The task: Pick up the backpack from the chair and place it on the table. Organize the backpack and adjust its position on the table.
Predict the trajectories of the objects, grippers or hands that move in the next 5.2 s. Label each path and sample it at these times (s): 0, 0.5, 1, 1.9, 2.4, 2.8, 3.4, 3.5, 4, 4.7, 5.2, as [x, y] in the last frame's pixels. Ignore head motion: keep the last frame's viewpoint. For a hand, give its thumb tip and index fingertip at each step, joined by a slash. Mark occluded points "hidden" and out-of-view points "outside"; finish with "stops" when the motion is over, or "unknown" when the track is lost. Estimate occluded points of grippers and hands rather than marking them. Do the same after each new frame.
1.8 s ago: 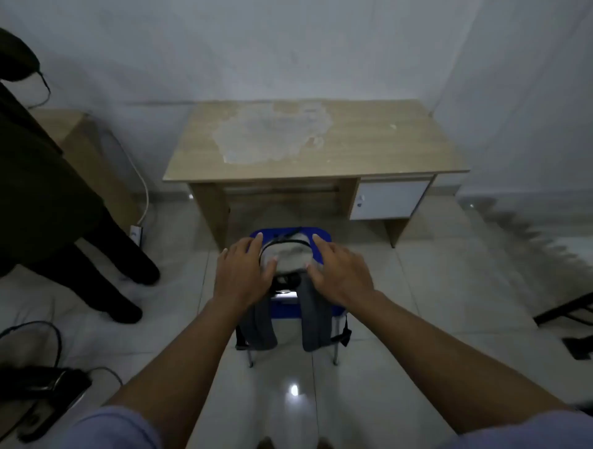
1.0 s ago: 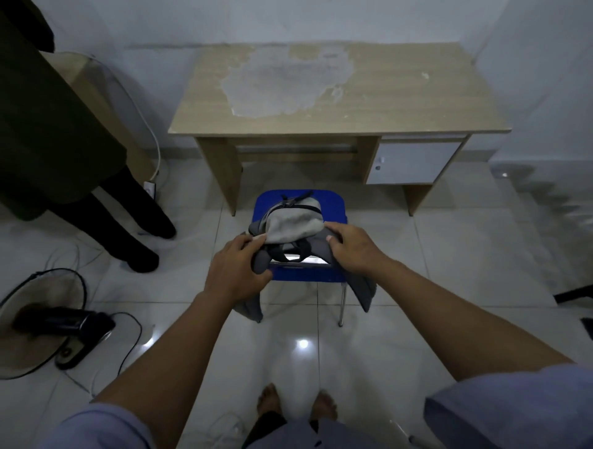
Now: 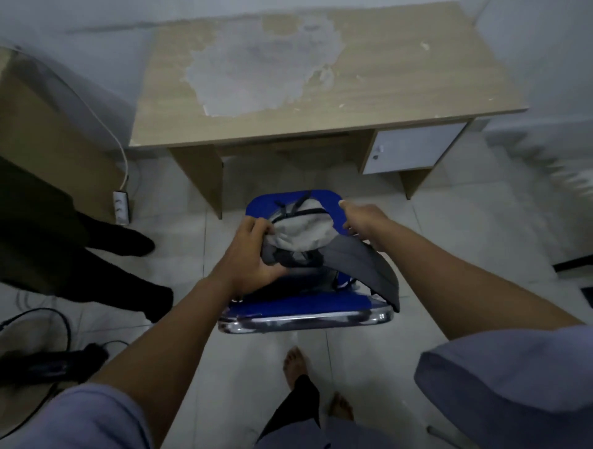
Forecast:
gray printed backpack: [306, 244] [282, 260] [278, 268] [386, 179] [506, 51] outside outside outside outside [441, 22] [444, 11]
left hand: [287, 266]/[275, 236] [257, 216]/[244, 252] [260, 248]/[252, 258] [336, 67]/[320, 97] outside outside outside outside outside outside outside
right hand: [339, 198]/[342, 224] [305, 210]/[312, 229] [303, 244]/[303, 246] [420, 91]/[441, 122] outside outside outside outside outside outside outside

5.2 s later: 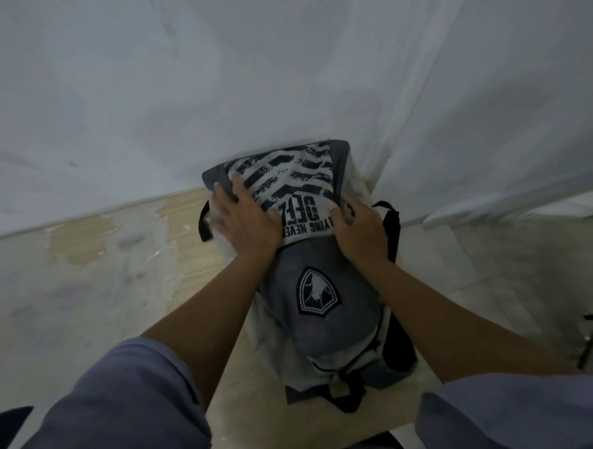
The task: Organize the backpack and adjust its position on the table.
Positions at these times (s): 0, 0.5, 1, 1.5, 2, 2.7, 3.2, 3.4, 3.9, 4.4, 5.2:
gray printed backpack: [308, 262] [309, 267] [313, 254] [308, 253] [308, 248] [306, 252] [310, 249] [310, 250] [307, 249] [304, 252] [305, 254]
left hand: [272, 210]/[233, 177] [351, 175]/[325, 165] [323, 151]/[321, 169] [323, 152]/[319, 168] [250, 155]/[248, 162] [204, 209]/[199, 227] [220, 186]/[222, 184] [220, 182]/[220, 183] [234, 165]/[224, 169] [228, 154]/[224, 166] [259, 258]/[267, 275]
right hand: [336, 203]/[336, 200] [385, 232]/[393, 236] [365, 191]/[360, 188] [346, 156]/[346, 171] [320, 132]/[320, 144] [241, 212]/[246, 207] [258, 202]/[258, 208] [256, 205]/[258, 213] [260, 210]/[260, 217] [241, 204]/[246, 212] [348, 267]/[377, 247]

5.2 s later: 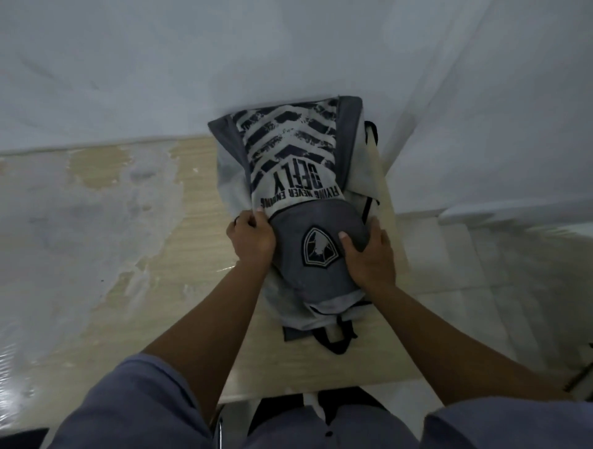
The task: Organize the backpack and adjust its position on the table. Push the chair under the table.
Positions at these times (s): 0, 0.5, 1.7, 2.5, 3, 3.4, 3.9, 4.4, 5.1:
gray printed backpack: [302, 213] [293, 202] [305, 206] stops
blue chair with chrome frame: hidden [176, 437] [176, 437] [176, 437] [176, 437] [176, 437] outside outside outside
left hand: [256, 206]/[262, 225] [243, 195]/[248, 204] [207, 247]/[186, 208] outside outside outside outside outside outside
right hand: [342, 232]/[376, 219] [341, 221]/[362, 204] [278, 250]/[296, 212] outside outside outside outside outside outside

